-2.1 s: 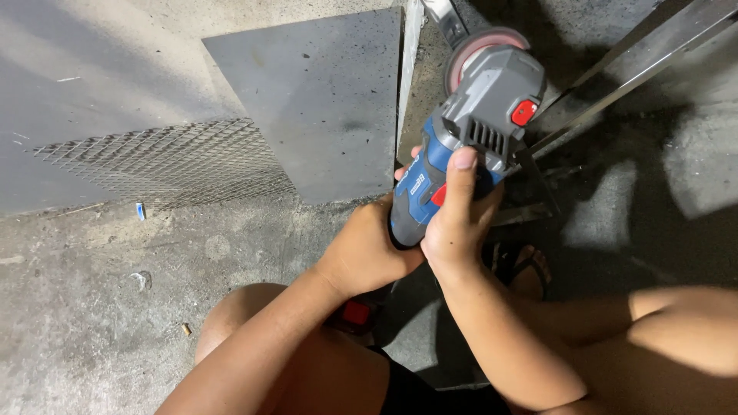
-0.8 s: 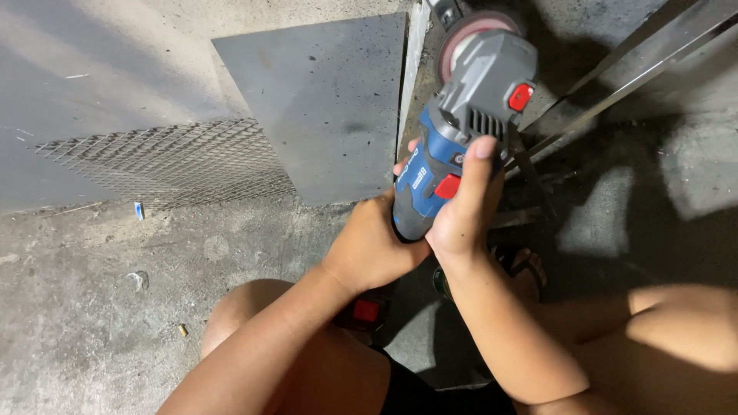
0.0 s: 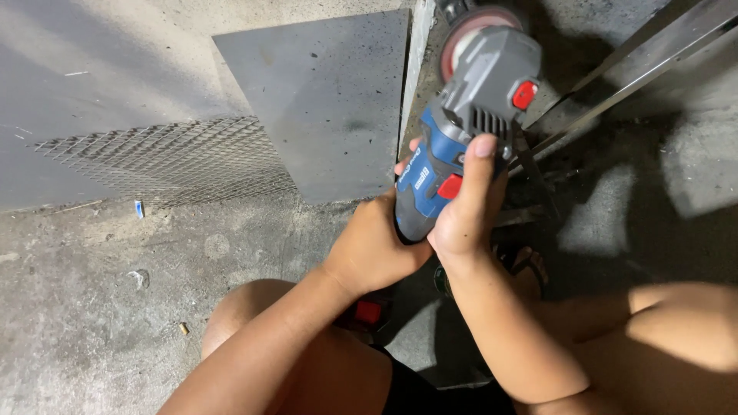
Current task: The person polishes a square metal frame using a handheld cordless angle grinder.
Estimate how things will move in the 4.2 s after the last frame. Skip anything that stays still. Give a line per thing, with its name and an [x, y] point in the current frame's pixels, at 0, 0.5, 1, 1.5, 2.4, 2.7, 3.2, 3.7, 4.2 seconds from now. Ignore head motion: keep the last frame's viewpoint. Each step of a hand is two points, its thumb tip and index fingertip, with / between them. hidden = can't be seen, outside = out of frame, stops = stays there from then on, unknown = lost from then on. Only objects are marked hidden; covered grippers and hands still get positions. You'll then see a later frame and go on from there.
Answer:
blue and gray cordless angle grinder: [446, 143] [453, 150] [435, 152] [450, 165] [423, 140] [435, 151] [443, 162] [449, 174] [435, 162]
left hand: [433, 238]/[418, 211] [437, 248]/[421, 218] [438, 246]/[420, 222] [443, 255]/[423, 232] [435, 233]/[415, 210] [440, 242]/[416, 222] [441, 253]/[421, 230] [441, 263]/[422, 239] [437, 250]/[417, 226]
right hand: [491, 133]/[442, 127] [494, 140]/[450, 136] [467, 142]/[432, 134] [485, 158]/[438, 157] [450, 133]/[430, 100] [470, 137]/[417, 137] [479, 155]/[431, 152] [485, 166]/[438, 164] [465, 151]/[426, 149]

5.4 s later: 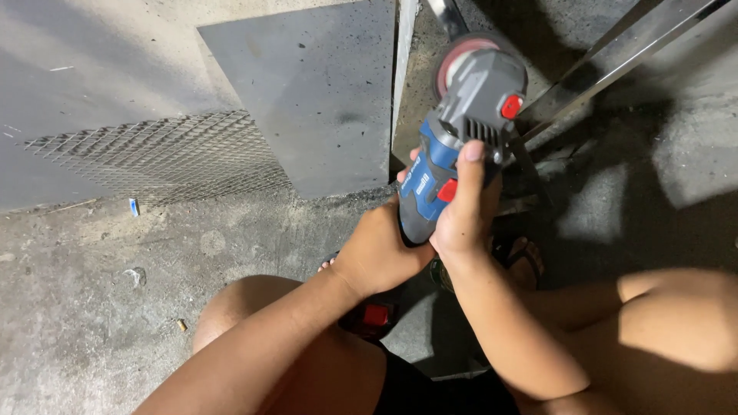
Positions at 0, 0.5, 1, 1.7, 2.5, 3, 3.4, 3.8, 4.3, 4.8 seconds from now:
blue and gray cordless angle grinder: [445, 152] [457, 152] [473, 171] [450, 141] [432, 128] [438, 136] [419, 128] [430, 135] [419, 135] [412, 120]
left hand: [440, 246]/[420, 220] [451, 251]/[426, 223] [449, 265]/[424, 228] [437, 241]/[426, 203] [441, 222]/[413, 194] [437, 233]/[409, 204] [420, 228]/[407, 198] [425, 235]/[410, 205] [420, 234]/[405, 207] [418, 223]/[401, 192]
right hand: [482, 139]/[435, 138] [451, 162]/[454, 145] [420, 181]/[482, 148] [412, 159]/[476, 94] [378, 142]/[450, 82] [390, 149]/[449, 101] [382, 146]/[451, 65] [394, 154]/[446, 89] [383, 154]/[455, 63] [372, 141]/[447, 44]

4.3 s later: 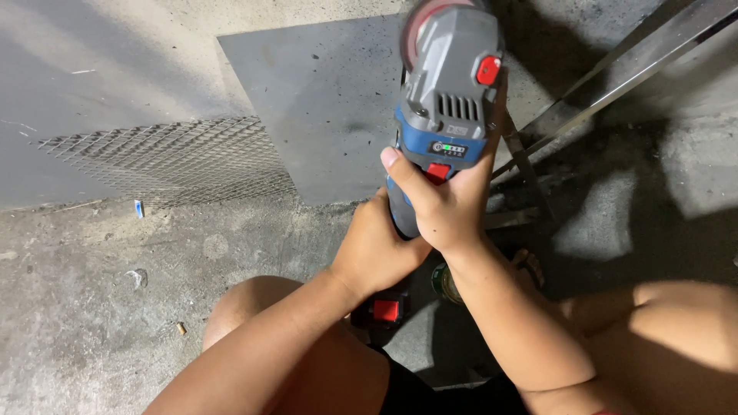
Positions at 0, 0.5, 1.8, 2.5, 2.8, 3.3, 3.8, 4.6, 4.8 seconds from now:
blue and gray cordless angle grinder: [430, 141] [425, 126] [470, 180] [483, 167] [486, 145] [472, 162] [468, 147] [453, 147] [456, 154]
left hand: [426, 237]/[413, 210] [425, 226]/[409, 196] [459, 270]/[428, 238] [470, 257]/[443, 229] [471, 246]/[453, 222] [461, 246]/[441, 230] [470, 231]/[449, 218] [461, 222]/[442, 213] [464, 228]/[443, 217]
right hand: [396, 157]/[471, 74] [387, 144]/[464, 56] [432, 186]/[471, 166] [449, 172]/[479, 151] [529, 129]/[489, 133] [519, 147]/[463, 145] [507, 128]/[467, 131] [493, 123]/[443, 128] [502, 126]/[447, 131]

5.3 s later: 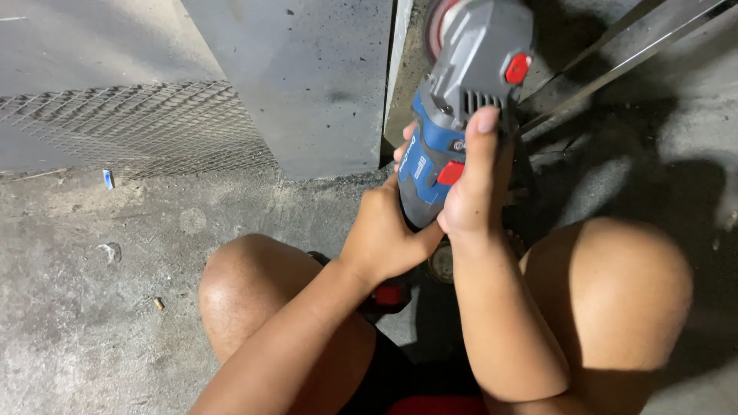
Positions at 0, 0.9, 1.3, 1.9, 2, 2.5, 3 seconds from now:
blue and gray cordless angle grinder: [441, 135] [458, 157] [460, 158] [451, 153] [453, 155] [453, 151] [446, 145]
left hand: [449, 215]/[425, 198] [463, 237]/[441, 222] [463, 239]/[444, 222] [463, 233]/[441, 216] [463, 235]/[443, 217] [459, 233]/[442, 215] [461, 226]/[441, 212]
right hand: [499, 109]/[425, 114] [513, 133]/[441, 141] [518, 137]/[443, 145] [506, 124]/[435, 135] [511, 125]/[437, 138] [513, 121]/[441, 136] [499, 116]/[432, 130]

